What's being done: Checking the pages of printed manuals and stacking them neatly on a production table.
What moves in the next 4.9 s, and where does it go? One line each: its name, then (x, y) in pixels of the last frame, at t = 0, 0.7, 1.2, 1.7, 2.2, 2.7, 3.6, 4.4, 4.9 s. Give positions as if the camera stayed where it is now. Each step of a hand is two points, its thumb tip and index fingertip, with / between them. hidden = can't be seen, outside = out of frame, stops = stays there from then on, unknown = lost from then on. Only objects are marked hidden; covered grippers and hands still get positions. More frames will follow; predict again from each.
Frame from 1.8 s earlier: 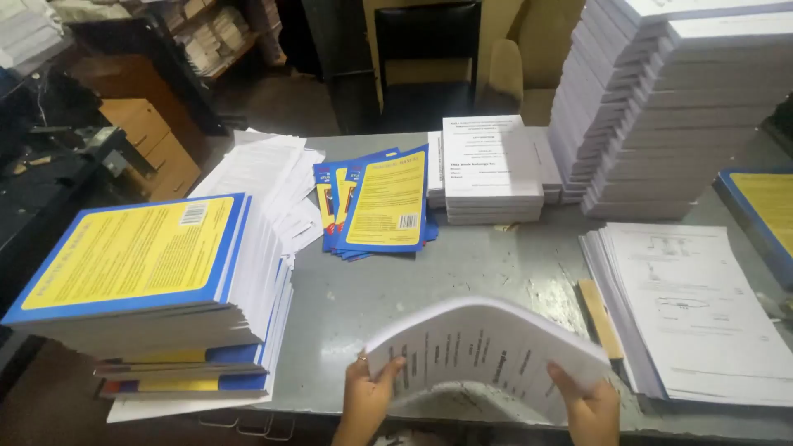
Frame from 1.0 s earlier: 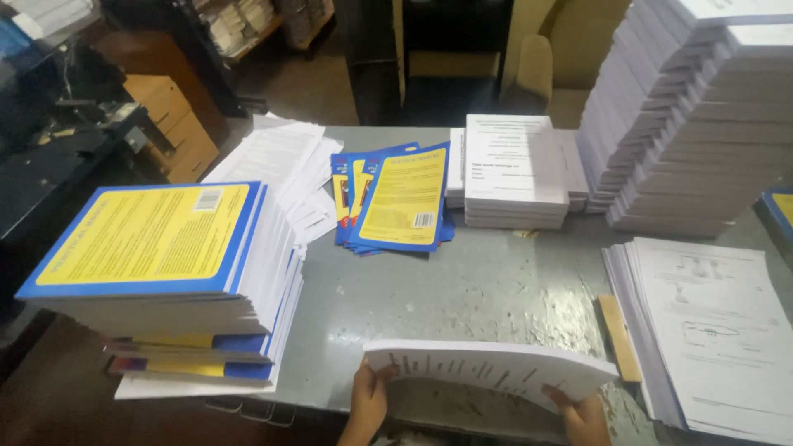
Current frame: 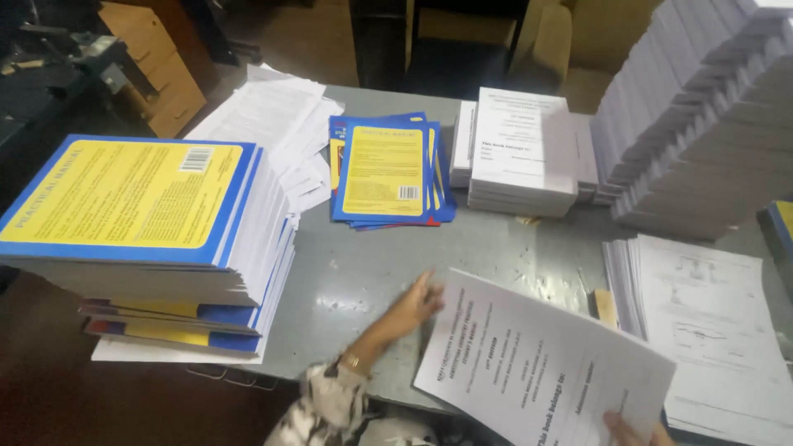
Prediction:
white block of printed manual pages: hidden (505, 334) (493, 213) (523, 132) (521, 142) (522, 144) (526, 130) stops
manual's block of printed pages: (130, 203) (130, 203) (130, 203) (130, 203) (130, 203) (130, 203) (130, 203) (140, 177) (135, 178)
blue and yellow back cover with barcode: (128, 198) (128, 198) (128, 198) (128, 198) (128, 198) (128, 198) (128, 198) (141, 172) (137, 170)
left hand: (449, 303)/(436, 268) (402, 342)/(404, 314) (428, 214)/(426, 208) (475, 123)/(464, 124) (474, 124)/(468, 132) (456, 128)/(456, 132) (211, 265)/(201, 240) (254, 208)/(239, 196) (231, 192)/(238, 198)

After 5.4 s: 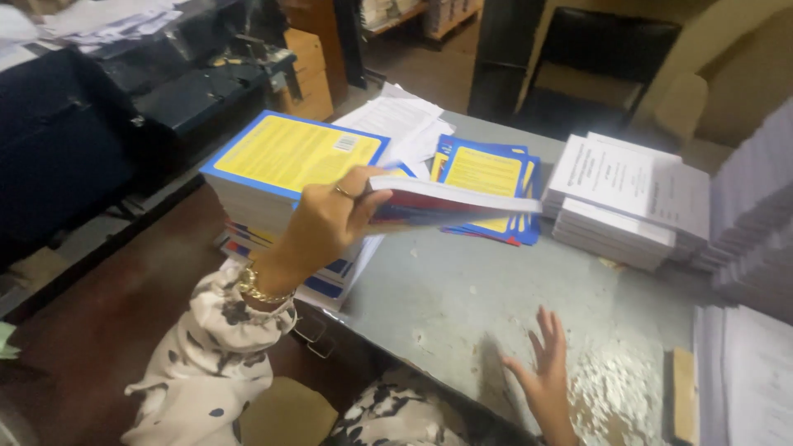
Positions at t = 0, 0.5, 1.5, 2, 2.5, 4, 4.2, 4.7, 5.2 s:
manual's block of printed pages: (446, 202) (520, 349) (526, 343) (552, 374) (561, 365) (576, 402) (576, 402) (590, 347) (569, 362)
blue, yellow and red front cover with photo: (446, 213) (520, 349) (526, 343) (552, 374) (561, 365) (561, 352) (560, 348) (534, 308) (455, 299)
left hand: (386, 198)/(379, 175) (482, 230)/(475, 249) (463, 397)/(461, 408) outside/(530, 421) outside/(533, 429) (539, 420)/(529, 407) (533, 413)/(520, 405) (492, 391)/(475, 383) (410, 303)/(396, 288)
right hand: (509, 362)/(552, 314) outside/(551, 423) outside outside (619, 431)/(603, 430) (652, 445)/outside (684, 435)/(685, 433) (552, 293)/(547, 291) (525, 294)/(536, 276)

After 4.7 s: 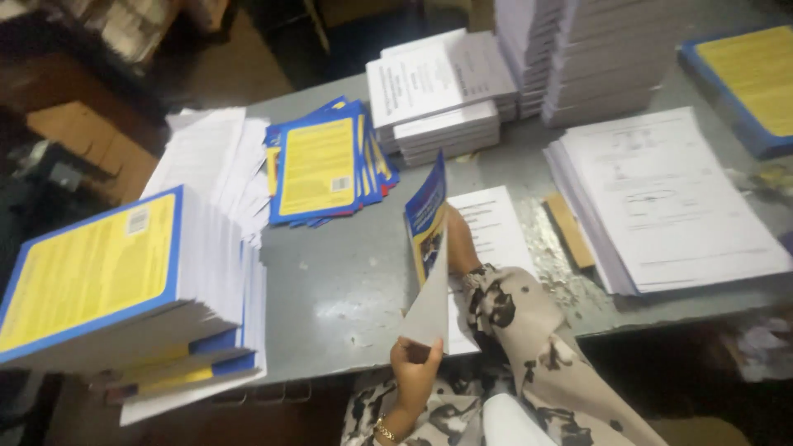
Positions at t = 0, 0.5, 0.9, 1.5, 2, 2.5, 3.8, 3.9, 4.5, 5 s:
manual's block of printed pages: (493, 242) (483, 270) (482, 271) (475, 271) (478, 268) (492, 345) (463, 291) (466, 297) (419, 286) (417, 289)
blue, yellow and red front cover with photo: (429, 248) (360, 291) (343, 306) (297, 140) (320, 170) stops
left hand: (438, 345)/(421, 349) (315, 334)/(297, 327) (296, 348)/(281, 346) (333, 196)/(332, 179) (445, 228)/(436, 196) (414, 340)/(401, 342) (369, 297)/(371, 282) (366, 297)/(373, 286) (390, 217)/(399, 208) (387, 239)/(386, 225)
right hand: (437, 222)/(432, 223) (415, 241)/(414, 218) (415, 241)/(415, 217) (440, 330)/(425, 302) (509, 363)/(515, 362) (572, 372)/(568, 357) (537, 291)/(543, 272) (540, 298)/(546, 281) (450, 341)/(424, 333) (451, 349)/(424, 335)

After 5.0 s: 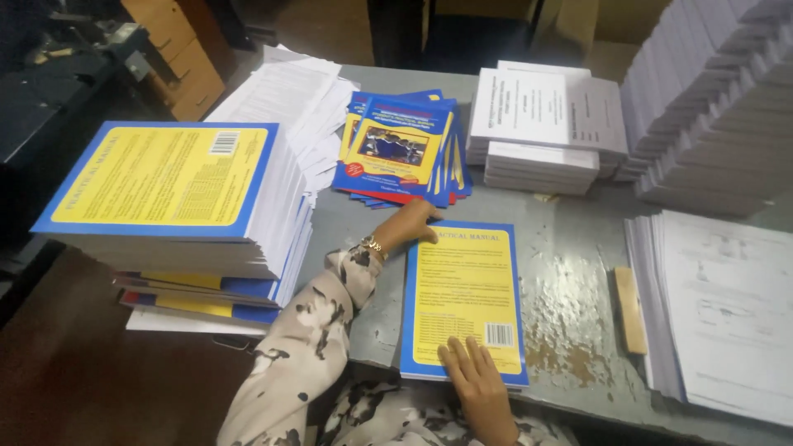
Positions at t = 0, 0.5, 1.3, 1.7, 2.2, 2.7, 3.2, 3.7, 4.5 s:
manual's block of printed pages: (463, 305) (466, 303) (465, 308) (465, 308) (464, 303) (425, 301) (455, 297) (443, 295) (450, 289)
blue and yellow back cover with barcode: (463, 301) (463, 298) (462, 300) (461, 300) (462, 296) (476, 299) (587, 297) (535, 117) (405, 147)
left hand: (438, 242)/(441, 228) (442, 233)/(443, 216) (422, 231)/(425, 214) (423, 223)/(422, 221) (426, 222)/(423, 211) (424, 301)/(439, 306) (462, 331)/(459, 297) (427, 330)/(429, 331) (413, 361)/(412, 382)
right hand: (461, 371)/(443, 348) (430, 386)/(440, 347) (426, 387)/(438, 349) (427, 390)/(438, 350) (425, 389)/(438, 348) (454, 374)/(457, 338) (604, 377)/(592, 397) (499, 230)/(495, 210) (440, 390)/(421, 332)

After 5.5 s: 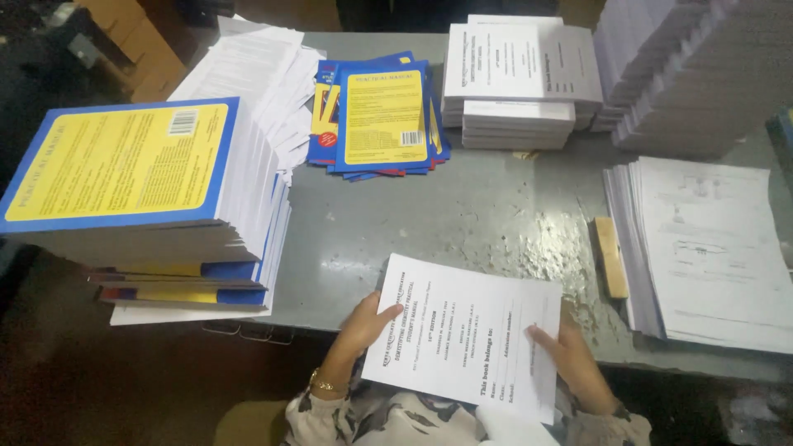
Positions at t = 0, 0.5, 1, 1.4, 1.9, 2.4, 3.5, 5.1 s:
manual's block of printed pages: (467, 334) (478, 300) (476, 302) (479, 301) (463, 292) (518, 125) (519, 59) (522, 64)
left hand: (402, 307)/(405, 305) (396, 295)/(391, 281) (376, 300)/(377, 284) (377, 299)/(380, 284) (379, 259)/(390, 243) (351, 293)/(350, 281) (355, 304)/(361, 301) (355, 304)/(366, 302)
right hand: (533, 330)/(531, 319) (551, 322)/(555, 305) (542, 314)/(550, 301) (543, 316)/(545, 303) (541, 317)/(529, 305) (540, 197)/(540, 177) (521, 106)/(526, 115) (521, 107)/(530, 115)

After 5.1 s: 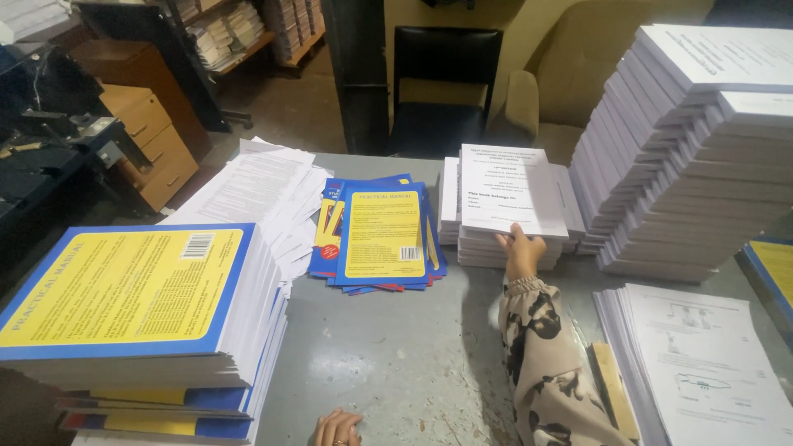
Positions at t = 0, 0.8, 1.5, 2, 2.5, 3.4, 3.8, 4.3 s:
manual with blue and yellow covers: (124, 286) (124, 286) (124, 286) (129, 284) (127, 295) (325, 325) (420, 356) (429, 428)
left hand: (349, 422)/(360, 418) (350, 422)/(354, 420) (237, 356)/(212, 323) (223, 339)/(204, 325) (201, 350)/(202, 319) (149, 356)/(159, 323) (322, 307)/(328, 318) (354, 431)/(358, 424)
right hand: (513, 225)/(521, 231) (519, 243)/(520, 249) (494, 397)/(484, 405) (505, 414)/(486, 413) (509, 429)/(491, 416) outside/(462, 396) outside/(488, 424) outside/(520, 424)

